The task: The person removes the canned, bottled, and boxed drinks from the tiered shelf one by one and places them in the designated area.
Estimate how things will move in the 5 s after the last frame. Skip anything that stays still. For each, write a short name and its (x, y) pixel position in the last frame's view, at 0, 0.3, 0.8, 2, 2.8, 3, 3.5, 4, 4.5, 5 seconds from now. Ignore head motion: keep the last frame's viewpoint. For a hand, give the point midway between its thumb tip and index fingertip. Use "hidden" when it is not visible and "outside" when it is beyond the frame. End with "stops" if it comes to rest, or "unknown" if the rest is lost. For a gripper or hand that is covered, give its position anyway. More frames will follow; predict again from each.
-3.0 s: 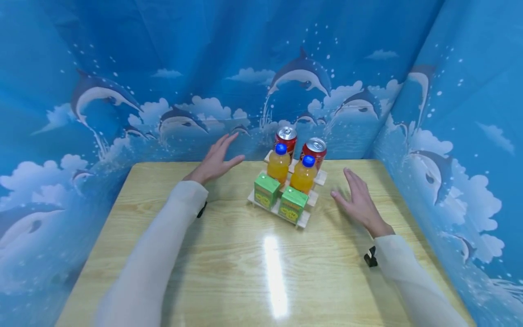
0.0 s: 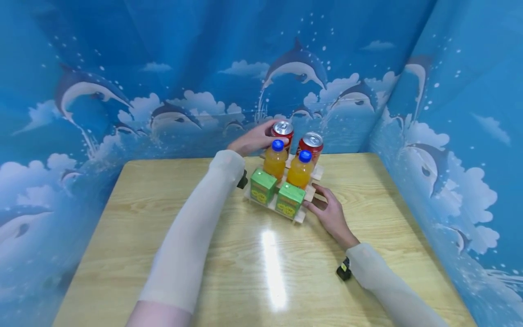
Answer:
red Coca-Cola can: (282, 136) (282, 136) (282, 136) (247, 132) (216, 146) (210, 149) (199, 156) (189, 162) (184, 167) (177, 172)
left hand: (287, 130) (288, 130) (287, 131) (250, 123) (218, 136) (211, 139) (200, 146) (190, 151) (184, 156) (175, 160)

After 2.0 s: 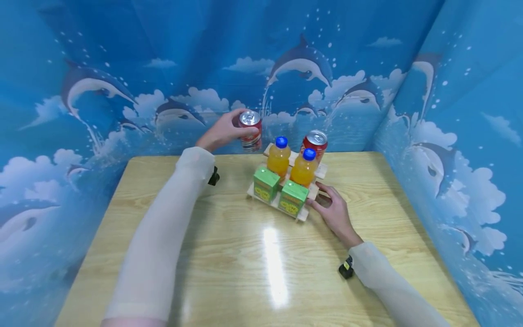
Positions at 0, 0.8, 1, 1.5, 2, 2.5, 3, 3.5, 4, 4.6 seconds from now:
red Coca-Cola can: (251, 130) (220, 144) (214, 146) (203, 154) (193, 160) (188, 164) (181, 169) (177, 171) (172, 174) (173, 174)
left hand: (254, 121) (222, 133) (215, 136) (203, 143) (194, 149) (187, 154) (179, 157) unknown

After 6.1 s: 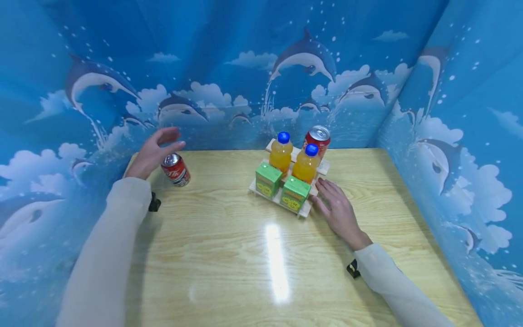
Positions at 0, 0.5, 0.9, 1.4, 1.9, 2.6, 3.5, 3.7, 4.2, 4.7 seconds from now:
left hand: (180, 134) (194, 128) (208, 121) (228, 117) (248, 113) (273, 109) (306, 111) (311, 113) (320, 121) (327, 128)

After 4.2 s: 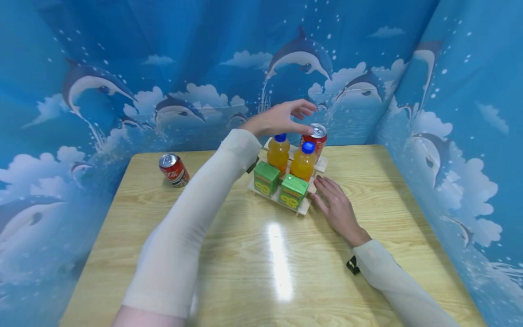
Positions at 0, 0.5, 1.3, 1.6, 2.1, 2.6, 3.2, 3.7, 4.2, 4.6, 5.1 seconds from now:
red can with yellow print: (314, 140) (314, 140) (315, 141) (315, 140) (316, 139) (316, 138) (305, 126) (290, 120) (269, 118) (253, 122) (240, 128)
left hand: (316, 120) (324, 127) (327, 134) (327, 136) (326, 138) (324, 137) (315, 119) (296, 113) (276, 109) (259, 113) (245, 117)

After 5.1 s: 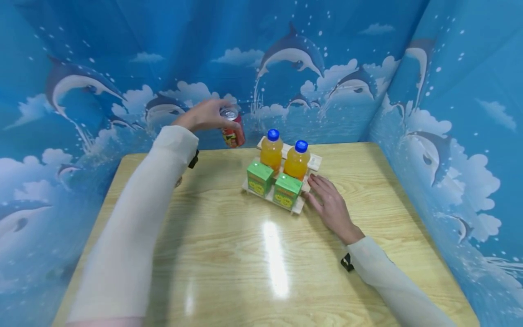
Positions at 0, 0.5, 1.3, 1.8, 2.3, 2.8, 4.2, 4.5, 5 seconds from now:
red can with yellow print: (232, 127) (220, 133) (203, 146) (201, 154) (198, 159) (197, 164) (195, 165) (194, 166) (188, 162)
left hand: (237, 116) (225, 124) (208, 135) (204, 145) (201, 150) (202, 155) (201, 159) (202, 155) (208, 149)

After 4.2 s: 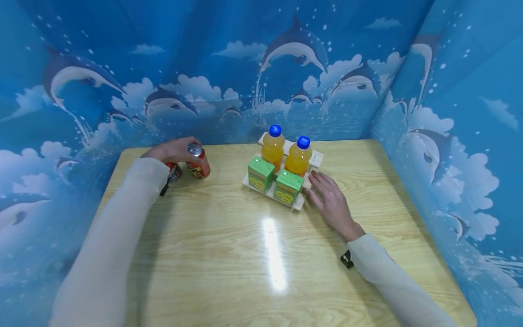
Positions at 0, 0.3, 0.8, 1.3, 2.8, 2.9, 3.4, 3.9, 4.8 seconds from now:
left hand: (202, 154) (203, 150) (208, 145) (221, 138) (266, 138) (268, 139) (276, 141) stops

